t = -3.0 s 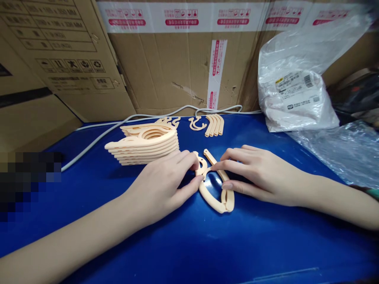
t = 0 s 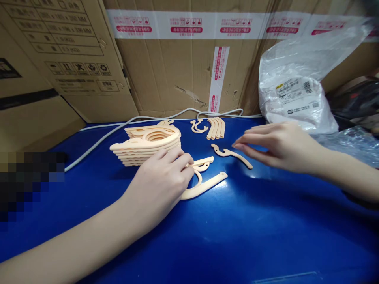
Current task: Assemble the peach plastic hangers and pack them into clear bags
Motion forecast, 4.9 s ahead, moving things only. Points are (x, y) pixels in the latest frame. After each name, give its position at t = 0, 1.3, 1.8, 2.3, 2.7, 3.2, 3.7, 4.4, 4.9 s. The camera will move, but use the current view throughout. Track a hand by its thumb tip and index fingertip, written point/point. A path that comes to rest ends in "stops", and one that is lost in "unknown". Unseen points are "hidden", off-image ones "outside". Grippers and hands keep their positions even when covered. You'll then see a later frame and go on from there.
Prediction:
peach folding hanger: (195, 180) (201, 177) (201, 176) (201, 174) (202, 173) (201, 173) (202, 174) stops
peach notched hanger end piece: (232, 155) (232, 162) (238, 153) (236, 162) (237, 168) (239, 170) (237, 172) (242, 177) (243, 177)
left hand: (188, 172)/(190, 175) (215, 192)/(210, 194) (213, 188)/(207, 192) (211, 184)/(209, 187) (212, 182)/(210, 185) (213, 183)/(211, 188) (213, 183)/(210, 190) (214, 187)/(212, 194) (213, 187)/(212, 194)
right hand: (236, 151)/(231, 152) (229, 164)/(230, 164) (237, 159)/(241, 162) (237, 164)/(239, 176) (235, 168)/(248, 185) (228, 176)/(236, 188) (232, 178)/(231, 179) (235, 179)/(245, 185) (235, 179)/(245, 184)

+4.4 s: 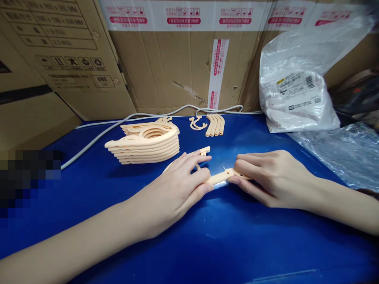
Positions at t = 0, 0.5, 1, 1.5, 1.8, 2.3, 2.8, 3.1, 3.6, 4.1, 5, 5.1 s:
peach folding hanger: (200, 174) (201, 174) (201, 174) (201, 174) (201, 174) (202, 175) (201, 176) (201, 176) (202, 186) stops
peach notched hanger end piece: (240, 175) (241, 175) (242, 176) (242, 177) (243, 177) (244, 179) (245, 181) (244, 182) (259, 199) (253, 195) (241, 181) (237, 179)
left hand: (211, 185)/(209, 192) (210, 186)/(209, 193) (211, 187)/(208, 194) (211, 186)/(208, 193) (211, 187)/(208, 193) (212, 188)/(209, 194) (213, 190)/(208, 196) (213, 190)/(206, 198) (219, 205)/(207, 186) (216, 202)/(213, 177) (217, 207)/(211, 174) (216, 206)/(211, 171)
right hand: (233, 177)/(244, 183) (233, 178)/(244, 182) (233, 180)/(245, 184) (230, 182)/(246, 184) (230, 181)/(249, 186) (231, 184)/(250, 187) (231, 185)/(251, 189) (231, 186)/(251, 191) (237, 216)/(262, 205) (234, 223)/(255, 201) (231, 189)/(243, 179) (231, 204)/(238, 183)

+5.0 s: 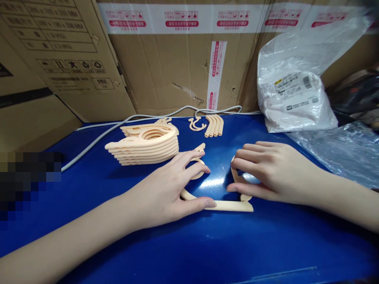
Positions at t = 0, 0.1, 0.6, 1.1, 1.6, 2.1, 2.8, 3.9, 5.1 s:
peach folding hanger: (203, 185) (202, 185) (202, 186) (200, 183) (204, 178) (204, 179) (206, 176) (211, 181) (193, 145)
peach notched hanger end piece: (239, 181) (235, 179) (221, 186) (212, 199) (212, 187) (212, 189) (212, 183) (220, 183) (199, 126)
left hand: (215, 206)/(210, 174) (215, 205)/(210, 171) (217, 207)/(210, 158) (217, 209)/(208, 152) (216, 211)/(210, 156) (216, 207)/(212, 155) (211, 196)/(211, 153) (193, 172)/(210, 151) (185, 167)/(188, 108)
right hand: (229, 188)/(241, 178) (229, 203)/(237, 183) (232, 220)/(227, 199) (239, 215)/(226, 215) (238, 191)/(229, 195) (237, 189)/(228, 197) (231, 177)/(224, 173) (229, 176)/(221, 161) (247, 147)/(224, 134)

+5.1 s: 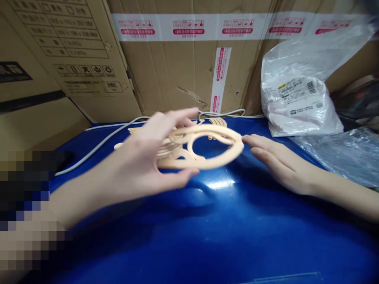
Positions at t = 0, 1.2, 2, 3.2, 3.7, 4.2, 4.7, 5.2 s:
peach folding hanger: (200, 148) (148, 134) stops
left hand: (193, 168)/(196, 113) (149, 137)/(154, 111) (140, 121)/(142, 121) (133, 149)/(143, 117) (141, 148)/(147, 114) (144, 149)/(149, 114) (144, 148)/(149, 113) (139, 135)/(146, 112)
right hand: (251, 150)/(229, 138) (232, 177)/(221, 171) stops

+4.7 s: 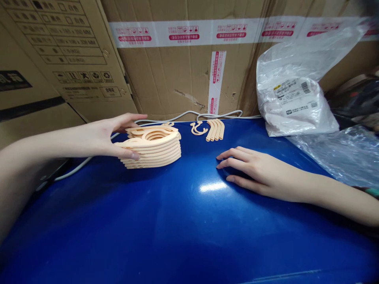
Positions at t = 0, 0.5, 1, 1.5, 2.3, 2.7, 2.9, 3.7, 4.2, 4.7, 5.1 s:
pair of peach notched hanger end pieces: (168, 125) (168, 125) (168, 125) (168, 125) (168, 125) (168, 125) (168, 125) (170, 128) (172, 131) (188, 130) (184, 131)
left hand: (141, 152)/(146, 117) (136, 140)/(142, 117) (133, 130)/(134, 130) (135, 133)/(134, 130) (132, 129)/(130, 123) (159, 133)/(169, 124) (200, 184)/(211, 170) (206, 196)/(214, 175) stops
right hand: (229, 179)/(218, 173) (229, 179)/(218, 172) (228, 179)/(217, 173) (229, 179)/(218, 172) (228, 179)/(218, 172) (227, 179)/(219, 169) (228, 177)/(218, 166) (169, 126)/(161, 130) (164, 135)/(165, 137) (185, 119)/(182, 125) (205, 127)/(204, 128)

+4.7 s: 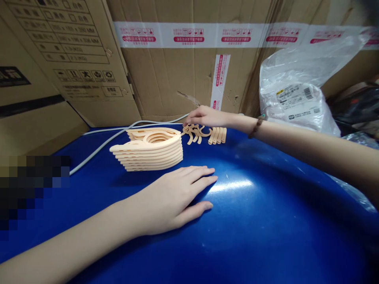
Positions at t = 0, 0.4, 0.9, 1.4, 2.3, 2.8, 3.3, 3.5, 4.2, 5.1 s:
peach hanger hook: (205, 132) (205, 132) (204, 129) (211, 125) (217, 137) (218, 155) (216, 197) (215, 196) (223, 145) (206, 168)
curved peach hanger arm: (220, 135) (220, 135) (220, 135) (220, 135) (218, 135) (220, 168) (218, 171) (218, 171) (225, 163) (227, 178)
curved peach hanger arm: (224, 135) (224, 135) (224, 135) (224, 135) (223, 134) (227, 161) (227, 157) stops
left hand: (213, 205)/(220, 182) (212, 206)/(219, 183) (211, 208)/(217, 183) (210, 206)/(217, 183) (211, 209)/(217, 183) (213, 207)/(216, 199) (202, 181)/(199, 175) (202, 183)/(196, 185) (220, 212)/(222, 191) (207, 194)/(207, 188)
right hand: (188, 122)/(185, 127) (209, 130)/(207, 132) (205, 131)/(207, 132) (220, 134)/(223, 136) (220, 141)/(218, 142) (227, 158)/(225, 161) (240, 194)/(229, 196) (245, 197)/(232, 203) (241, 166)/(219, 154) (225, 181)/(210, 174)

